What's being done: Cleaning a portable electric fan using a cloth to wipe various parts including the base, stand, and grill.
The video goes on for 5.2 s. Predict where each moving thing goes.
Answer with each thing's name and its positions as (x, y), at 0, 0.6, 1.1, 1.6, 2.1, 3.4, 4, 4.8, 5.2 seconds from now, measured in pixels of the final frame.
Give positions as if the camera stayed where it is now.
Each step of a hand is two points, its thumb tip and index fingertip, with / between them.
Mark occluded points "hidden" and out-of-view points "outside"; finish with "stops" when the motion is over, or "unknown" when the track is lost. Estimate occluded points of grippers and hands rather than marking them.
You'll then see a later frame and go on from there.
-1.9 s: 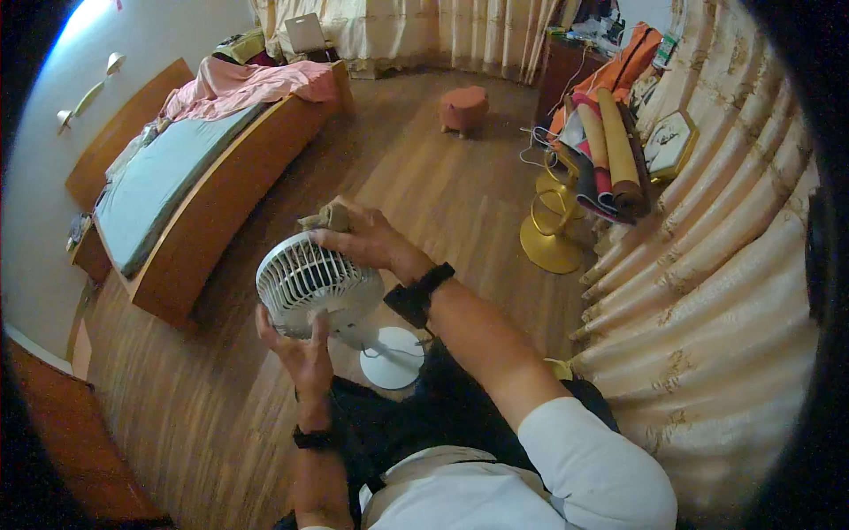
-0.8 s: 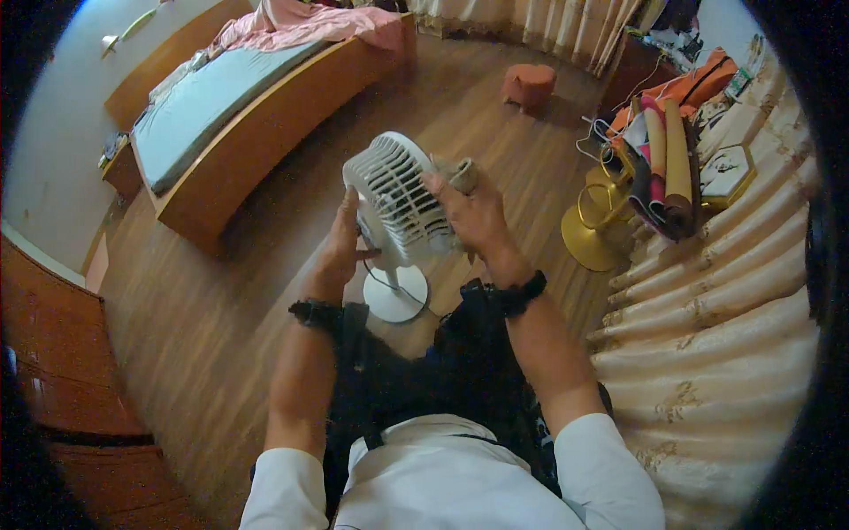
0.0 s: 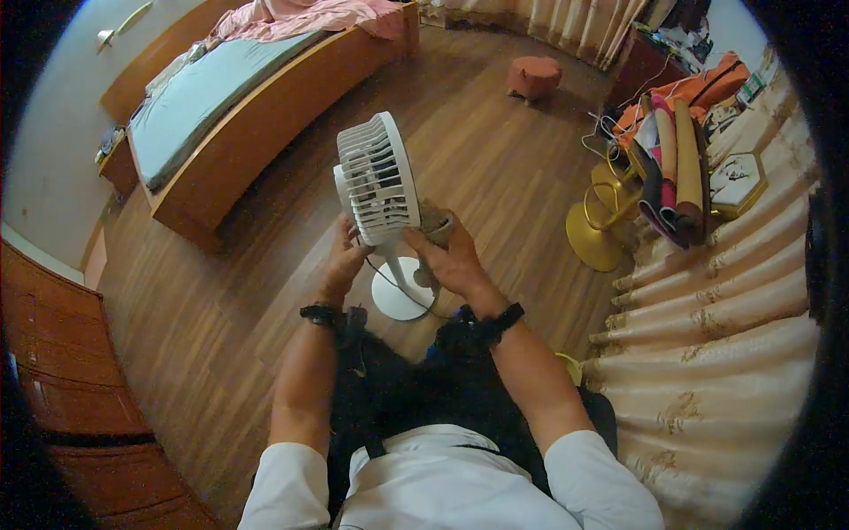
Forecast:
white pedestal fan: (382, 219) (370, 224) (362, 230) (330, 193) (229, 90) (363, 69) (401, 86) (390, 74) (416, 67)
olive-beige cleaning cloth: (434, 221) (419, 239) (412, 240) (387, 235) (458, 221) (419, 208) (371, 215) (382, 211) (450, 194)
left hand: (378, 240)/(364, 210) (396, 249)/(385, 233) (401, 260)/(399, 250) (365, 227)/(364, 219) (301, 172)/(292, 138) (372, 133)/(416, 120) (405, 176)/(436, 159) (397, 206)/(416, 187) (386, 178)/(435, 174)
right hand: (406, 233)/(421, 212) (392, 260)/(416, 229) (388, 260)/(409, 234) (379, 257)/(394, 229) (437, 243)/(448, 219) (411, 205)/(443, 137) (399, 249)/(387, 225) (390, 214)/(399, 184) (430, 196)/(456, 162)

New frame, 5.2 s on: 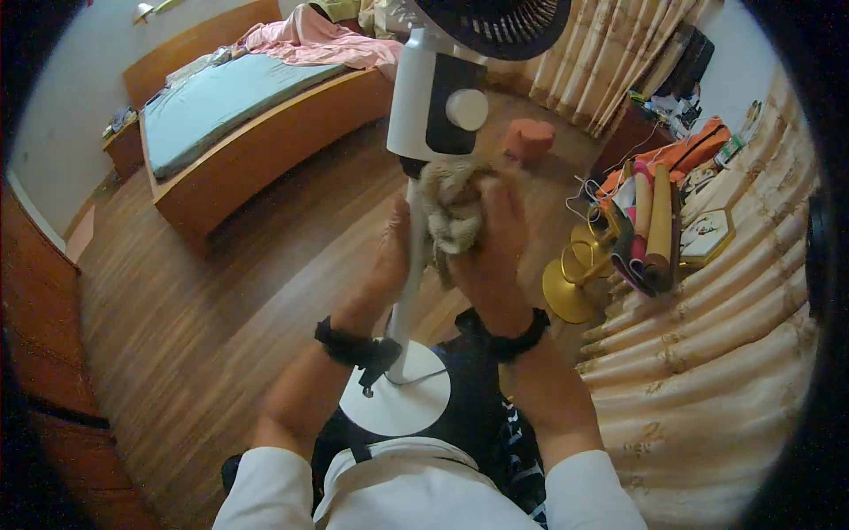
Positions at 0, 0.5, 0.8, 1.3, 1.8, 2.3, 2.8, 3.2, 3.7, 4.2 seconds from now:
white pedestal fan: (432, 117) (418, 119) (430, 120) (426, 120) (435, 121) (413, 112) (422, 116) (430, 118) (419, 114) (408, 109)
olive-beige cleaning cloth: (450, 212) (450, 230) (420, 233) (405, 222) (412, 237) (413, 263) (399, 330) (406, 331) (400, 321) (401, 308)
left hand: (397, 200)/(433, 205) (377, 201)/(423, 211) (396, 209)/(432, 217) (426, 240)/(432, 232) (425, 272)/(427, 248) (391, 225)/(383, 206) (432, 202)/(425, 201) (426, 176)/(427, 162) (434, 174)/(410, 156) (401, 178)/(433, 169)
right hand: (435, 213)/(457, 189) (434, 226)/(444, 200) (412, 203)/(406, 183) (388, 189)/(395, 177) (396, 217)/(409, 197) (373, 283)/(390, 250) (375, 337)/(386, 312) (376, 340)/(386, 318) (371, 334)/(383, 305) (374, 316)/(384, 284)

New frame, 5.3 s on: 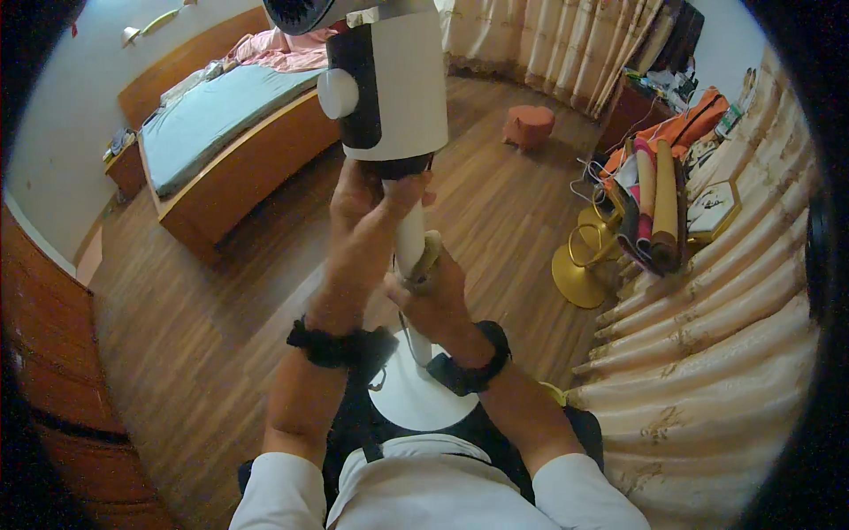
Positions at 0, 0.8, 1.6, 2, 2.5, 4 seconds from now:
white pedestal fan: (391, 106) (384, 115) (376, 116) (371, 117) (375, 121) (345, 124)
olive-beige cleaning cloth: (422, 265) (420, 269) (416, 271) (415, 268) (417, 268) (404, 364)
left hand: (417, 174)/(406, 146) (439, 178)/(426, 163) (420, 178)/(417, 160) (420, 157)/(401, 143) (418, 176)/(379, 145) (410, 200)/(401, 203)
right hand: (389, 279)/(411, 248) (387, 290)/(409, 254) (382, 290)/(403, 253) (383, 288)/(403, 255) (382, 284)/(402, 255) (390, 382)/(393, 360)

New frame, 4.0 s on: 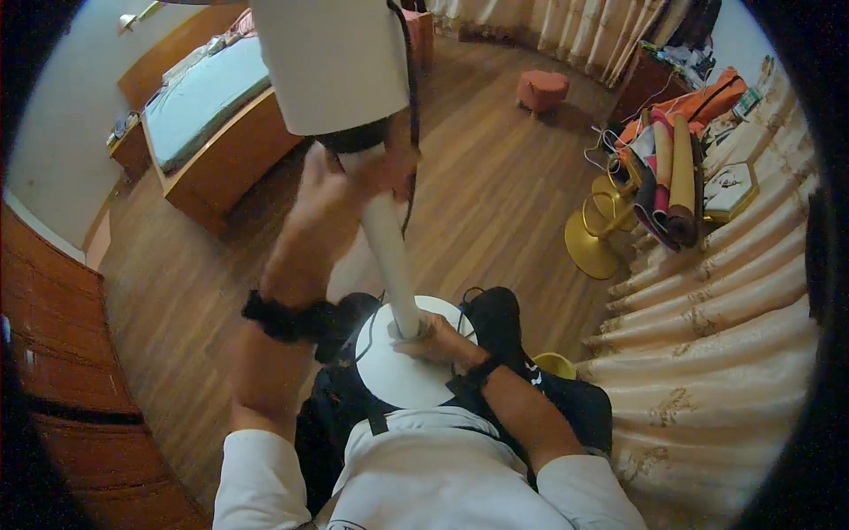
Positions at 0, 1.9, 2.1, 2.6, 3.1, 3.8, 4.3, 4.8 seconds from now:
white pedestal fan: (342, 79) (304, 144) (298, 142) (299, 148) (322, 145) (333, 138) (386, 89) (432, 139)
olive-beige cleaning cloth: (411, 331) (466, 289) (487, 293) (443, 330) (439, 341) (376, 373) (399, 377) (399, 377)
left hand: (411, 150)/(401, 155) (381, 165)/(370, 160) (370, 159)/(361, 159) (367, 159)/(361, 163) (366, 152)/(363, 150) (381, 140)/(385, 155) (414, 169)/(417, 140) (380, 348)/(379, 324)
right hand: (397, 350)/(400, 327) (484, 299)/(475, 285) (495, 311)/(484, 291) (451, 314)/(445, 293) (446, 353)/(440, 335) (395, 388)/(388, 375) (387, 257)/(396, 205) (396, 233)/(396, 225)

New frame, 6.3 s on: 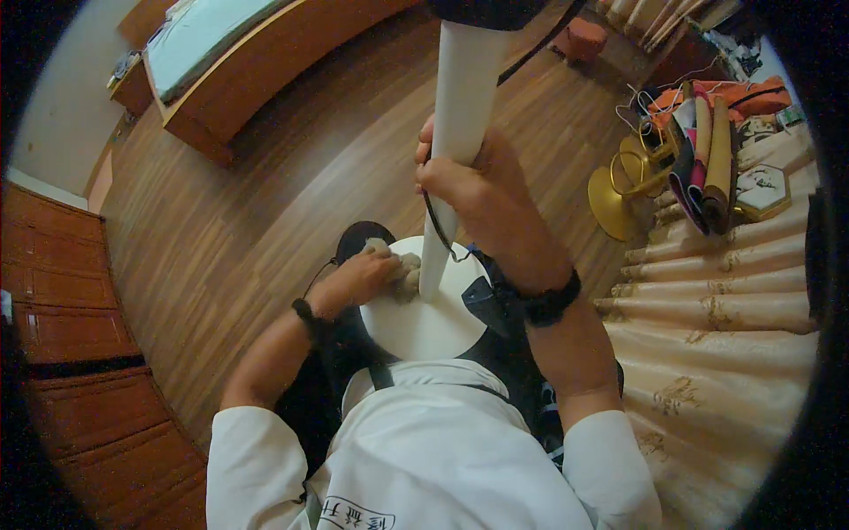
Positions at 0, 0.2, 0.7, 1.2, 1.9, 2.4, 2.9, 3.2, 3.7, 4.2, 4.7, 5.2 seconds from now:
white pedestal fan: (471, 53) (477, 57) (478, 53) outside outside outside outside (482, 52) (491, 52) (453, 51) (421, 50) (449, 56)
olive-beige cleaning cloth: (401, 273) (399, 302) (453, 334) (474, 337) (399, 297) (425, 279) (447, 263) (404, 271) (414, 320) (403, 318) (400, 314) (453, 281)
left hand: (396, 281)/(409, 268) (389, 314)/(404, 303) (445, 335)/(465, 322) (465, 340)/(486, 329) (394, 287)/(404, 278) (440, 214)/(438, 206) (413, 266)/(411, 250) (415, 304)/(413, 289) (403, 303)/(403, 278) (453, 227)/(464, 202) (444, 214)/(452, 209) (459, 235)/(461, 223)
right hand: (433, 169)/(432, 144) (421, 171)/(420, 143) (423, 170)/(428, 143) (430, 161)/(434, 140) (430, 167)/(434, 141) (416, 165)/(421, 134) (434, 161)/(436, 152) (432, 157)/(438, 132) (434, 156)/(438, 134) (452, 209)/(479, 184) (413, 331)/(399, 305) (453, 262)/(447, 248)

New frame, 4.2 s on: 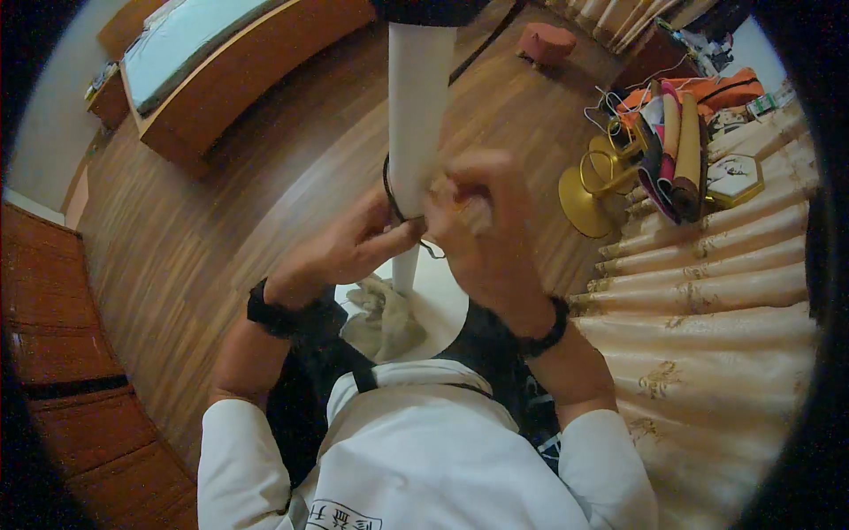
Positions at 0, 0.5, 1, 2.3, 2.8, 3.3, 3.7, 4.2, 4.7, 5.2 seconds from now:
white pedestal fan: (421, 60) (390, 60) (417, 65) (381, 4) outside outside outside outside (398, 18) (434, 14)
olive-beige cleaning cloth: (382, 321) (378, 319) (428, 284) (413, 318) (415, 321) (496, 114) (413, 155) (420, 145) hidden hidden
left hand: (425, 229)/(435, 205) (416, 218)/(423, 213) (431, 237)/(432, 226) (425, 234)/(428, 220) (447, 175)/(444, 155) (422, 159)/(438, 139) (413, 164)/(439, 147) (409, 164)/(432, 144) (408, 147)/(430, 160) (406, 147)/(429, 165)
right hand: (423, 212)/(448, 186) (392, 336)/(376, 311) (427, 266)/(420, 252) (408, 346)/(400, 327) (432, 323)/(412, 301) (513, 155)/(511, 82) (431, 180)/(449, 113) (429, 155)/(457, 97) outside unknown

